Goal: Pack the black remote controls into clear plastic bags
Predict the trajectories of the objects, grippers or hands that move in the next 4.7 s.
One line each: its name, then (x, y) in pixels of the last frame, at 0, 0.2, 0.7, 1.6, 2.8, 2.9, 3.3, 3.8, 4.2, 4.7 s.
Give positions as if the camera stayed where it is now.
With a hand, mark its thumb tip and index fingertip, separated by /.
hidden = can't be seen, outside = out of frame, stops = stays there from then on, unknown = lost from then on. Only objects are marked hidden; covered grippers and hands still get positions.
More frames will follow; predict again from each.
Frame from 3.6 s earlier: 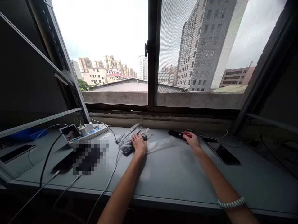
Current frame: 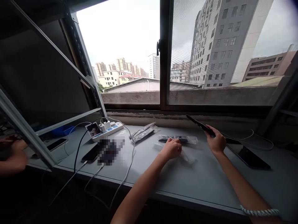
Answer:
black remote control: (201, 126) (202, 125) (208, 124) (194, 123) (194, 129) (197, 131) (194, 136) (193, 138) (185, 141) (178, 144)
clear plastic bag: (179, 154) (166, 147) (173, 151) (162, 135) (153, 146) (153, 145) (156, 143) (155, 147) (153, 148) (155, 144)
left hand: (178, 150)/(181, 152) (175, 143)/(179, 143) (181, 156)/(184, 155) (167, 132)/(169, 133) (171, 140)/(174, 139) (172, 139)/(174, 139) (172, 139)/(175, 138) (180, 147)/(178, 144) (179, 146)/(177, 143) (177, 147)/(175, 142)
right hand: (207, 131)/(208, 125) (207, 130)/(208, 124) (207, 127)/(211, 122) (202, 131)/(197, 122) (204, 127)/(206, 125) (209, 128)/(209, 126) (209, 129)/(207, 126) (208, 128)/(204, 130) (192, 135)/(187, 135) (182, 143)/(180, 138)

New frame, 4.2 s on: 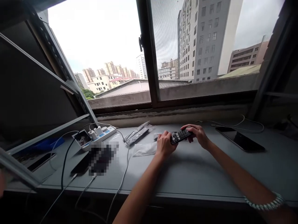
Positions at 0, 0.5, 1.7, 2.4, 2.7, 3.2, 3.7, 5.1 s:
black remote control: (180, 136) (174, 140) (174, 134) (165, 142) (169, 141) stops
clear plastic bag: (149, 149) (151, 144) (171, 136) (170, 141) (172, 140) (175, 140) (174, 139) (172, 138)
left hand: (175, 142)/(172, 139) (173, 144)/(171, 139) (173, 138)/(169, 135) (181, 144)/(177, 135) (178, 140)/(171, 131) (176, 140)/(168, 130) (164, 132)/(159, 127) (151, 133)/(151, 129)
right hand: (186, 129)/(181, 130) (177, 139)/(175, 134) (186, 124)/(181, 123) (183, 138)/(179, 132) (184, 135)/(182, 130) (199, 123)/(194, 120) (192, 129)/(189, 128) (190, 131)/(186, 130)

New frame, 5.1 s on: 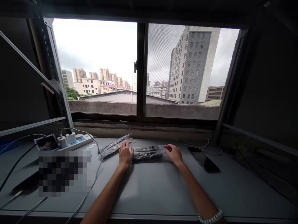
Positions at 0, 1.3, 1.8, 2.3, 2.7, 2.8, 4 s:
black remote control: (115, 151) (115, 151) (115, 151) (117, 151) (123, 150) (127, 146) (147, 149)
clear plastic bag: (116, 149) (116, 149) (116, 149) (121, 149) (127, 147) (130, 142) (152, 147)
left hand: (131, 147)/(131, 143) (142, 149)/(144, 147) (126, 150)/(120, 145) (124, 151)/(117, 147) (126, 150)/(123, 148) (131, 146)/(127, 143) (150, 154)/(148, 145)
right hand: (167, 150)/(164, 149) (167, 152)/(166, 150) (167, 155)/(165, 152) (166, 154)/(165, 152) (167, 154)/(165, 152) (167, 150)/(166, 150) (163, 144)/(162, 149)

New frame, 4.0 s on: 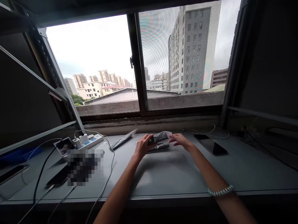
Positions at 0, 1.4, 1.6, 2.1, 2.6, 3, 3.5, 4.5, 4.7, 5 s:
black remote control: (153, 139) (161, 134) (180, 134) (181, 133) (181, 134) (175, 138) stops
clear plastic bag: (157, 138) (153, 135) (152, 143) (157, 159) stops
black remote control: (122, 141) (122, 141) (122, 141) (122, 141) (123, 143) (126, 146) (141, 142) (149, 144) (150, 143) (151, 140)
clear plastic bag: (125, 139) (125, 139) (125, 139) (125, 139) (126, 139) (126, 141) (146, 139) (154, 143) (155, 141) (157, 137)
left hand: (156, 144)/(154, 136) (150, 141)/(147, 134) (152, 141)/(146, 143) (140, 138)/(139, 138) (129, 144)/(125, 142) (131, 146)/(126, 140) (141, 145)/(144, 138) (156, 146)/(153, 140) (156, 145)/(154, 139) (156, 144)/(153, 138)
right hand: (168, 134)/(167, 138) (175, 129)/(174, 129) (195, 126)/(193, 128) (193, 130)/(191, 127) (182, 132)/(190, 129) (177, 140)/(181, 136) (175, 137)/(176, 135) (165, 140)/(165, 138) (163, 141)/(164, 140) (169, 123)/(165, 133)

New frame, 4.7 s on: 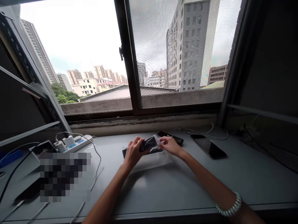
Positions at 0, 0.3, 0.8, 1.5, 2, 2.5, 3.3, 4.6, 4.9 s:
clear plastic bag: (149, 164) (149, 164) (149, 164) (149, 164) (149, 164) (149, 164) (149, 164) (131, 153) (125, 148)
black remote control: (141, 147) (142, 144) (141, 143) (133, 144) (140, 139) (180, 129) (178, 134) (169, 137) (166, 130)
clear plastic bag: (147, 146) (148, 141) (148, 140) (140, 144) (132, 141) (127, 135) (121, 146) stops
left hand: (148, 148)/(146, 142) (148, 147)/(145, 141) (147, 147)/(145, 140) (143, 149)/(143, 138) (137, 146)/(135, 138) (128, 139)/(124, 135) (149, 148)/(148, 148) (145, 149)/(144, 152) (136, 143)/(141, 142)
right hand: (156, 144)/(157, 143) (163, 124)/(158, 135) (161, 129)/(157, 139) (153, 144)/(153, 146) (159, 138)/(160, 137) (197, 128)/(197, 127) (180, 133)/(185, 128) (176, 139)/(174, 134) (182, 135)/(174, 126)

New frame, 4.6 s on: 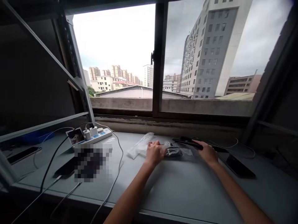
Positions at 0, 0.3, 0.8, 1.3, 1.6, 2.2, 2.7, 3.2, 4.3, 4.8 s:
clear plastic bag: (151, 151) (146, 145) (146, 147) (145, 148) (143, 148) (148, 148) (148, 150) (146, 150) (147, 153) (147, 155)
black remote control: (192, 143) (190, 135) (183, 136) (179, 140) (188, 131) (183, 145) (181, 146) (180, 148) (178, 155) (180, 156)
left hand: (165, 150)/(163, 153) (157, 143)/(161, 143) (159, 147)/(162, 147) (160, 149)/(164, 149) (158, 147)/(162, 146) (163, 150)/(169, 145) (170, 155)/(170, 152) (169, 154)/(169, 151) (178, 160)/(174, 146) (180, 166)/(176, 148)
right hand: (196, 146)/(193, 140) (205, 143)/(196, 133) (194, 141)/(189, 134) (198, 145)/(185, 138) (193, 138)/(193, 133) (196, 139)/(192, 137) (194, 136)/(187, 137) (190, 141)/(179, 142) (184, 147)/(179, 161) (186, 156)/(184, 163)

